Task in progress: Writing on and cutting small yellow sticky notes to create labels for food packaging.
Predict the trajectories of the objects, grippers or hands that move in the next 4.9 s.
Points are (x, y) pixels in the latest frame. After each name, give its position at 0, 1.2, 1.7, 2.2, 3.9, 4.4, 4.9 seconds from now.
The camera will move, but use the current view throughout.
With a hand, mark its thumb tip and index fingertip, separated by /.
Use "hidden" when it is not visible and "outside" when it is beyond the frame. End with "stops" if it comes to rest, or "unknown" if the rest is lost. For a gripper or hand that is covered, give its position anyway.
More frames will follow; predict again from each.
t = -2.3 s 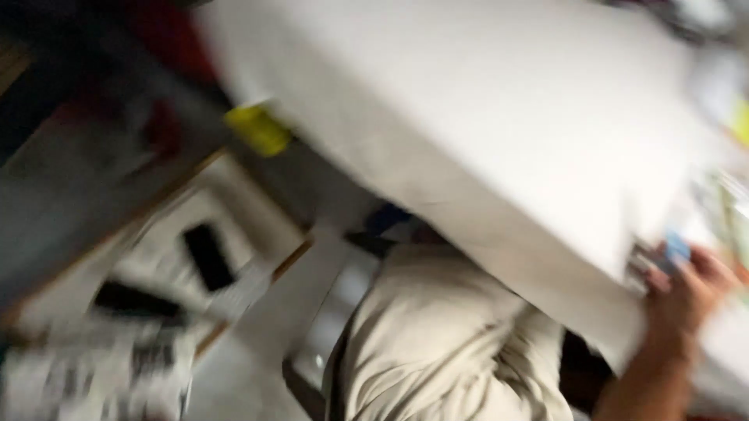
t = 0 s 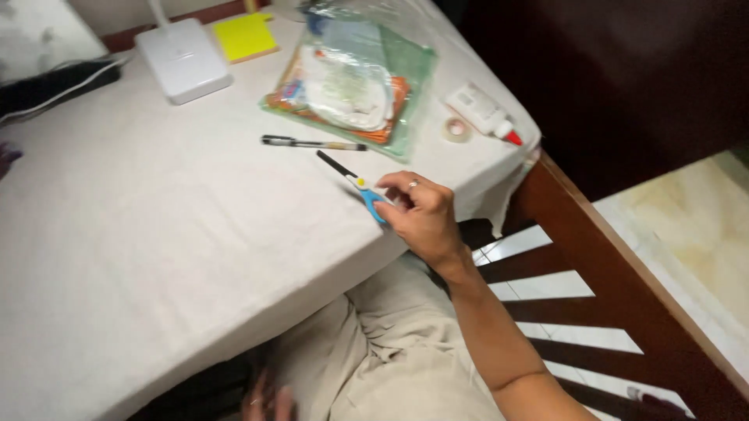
blue and white scissors: (362, 185) (340, 196) stops
clear green plastic bag of packets: (349, 84) (349, 84) (276, 129) (64, 260) hidden hidden hidden
left hand: (305, 382)/(274, 365) (342, 337)/(286, 329) (336, 364)/(307, 347) (130, 315)/outside unknown
right hand: (379, 203)/(376, 192) (406, 114)/(410, 105) unknown

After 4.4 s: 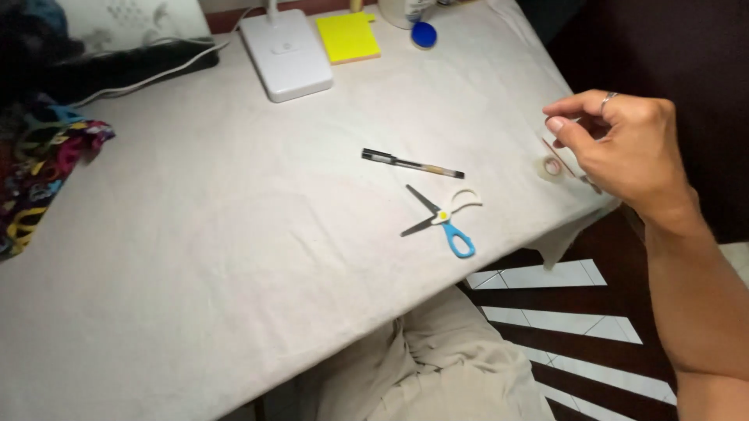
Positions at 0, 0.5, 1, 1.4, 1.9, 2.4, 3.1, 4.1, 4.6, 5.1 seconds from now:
blue and white scissors: (444, 216) (444, 216) (444, 216) (444, 216) (444, 216) (444, 216) (444, 216) (444, 216) (437, 121) (396, 90)
black-capped pen: (412, 164) (412, 164) (365, 177) (196, 116) hidden hidden hidden hidden (151, 59) (151, 59)
small roll of clear tape: (551, 167) (551, 167) (551, 167) (551, 167) (551, 167) (551, 166) (434, 124) (404, 44) (404, 44) hidden
right hand: (554, 119)/(549, 111) (467, 170)/(464, 161) (401, 177)/(402, 173) (421, 179)/(415, 150) (447, 183)/(445, 167) (542, 178)/(556, 165) (431, 135)/(434, 128) (473, 232)/(472, 202) (459, 127)/(453, 116) unknown

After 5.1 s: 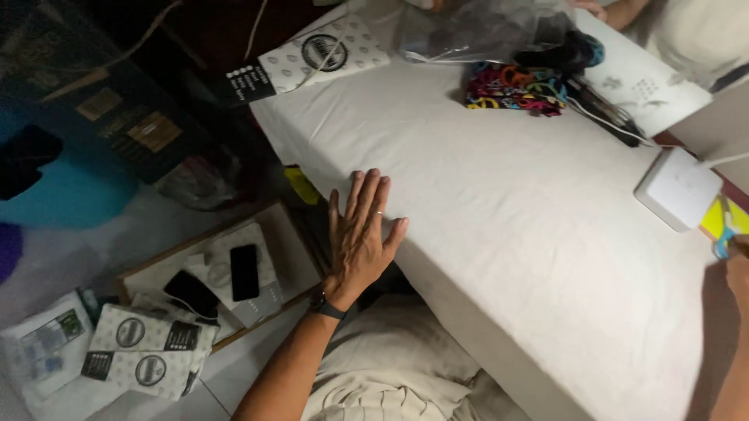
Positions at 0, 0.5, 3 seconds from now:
blue and white scissors: (720, 288) (716, 241) hidden
left hand: (406, 219)/(388, 179) (327, 124)/(329, 112) (375, 218)/(362, 197)

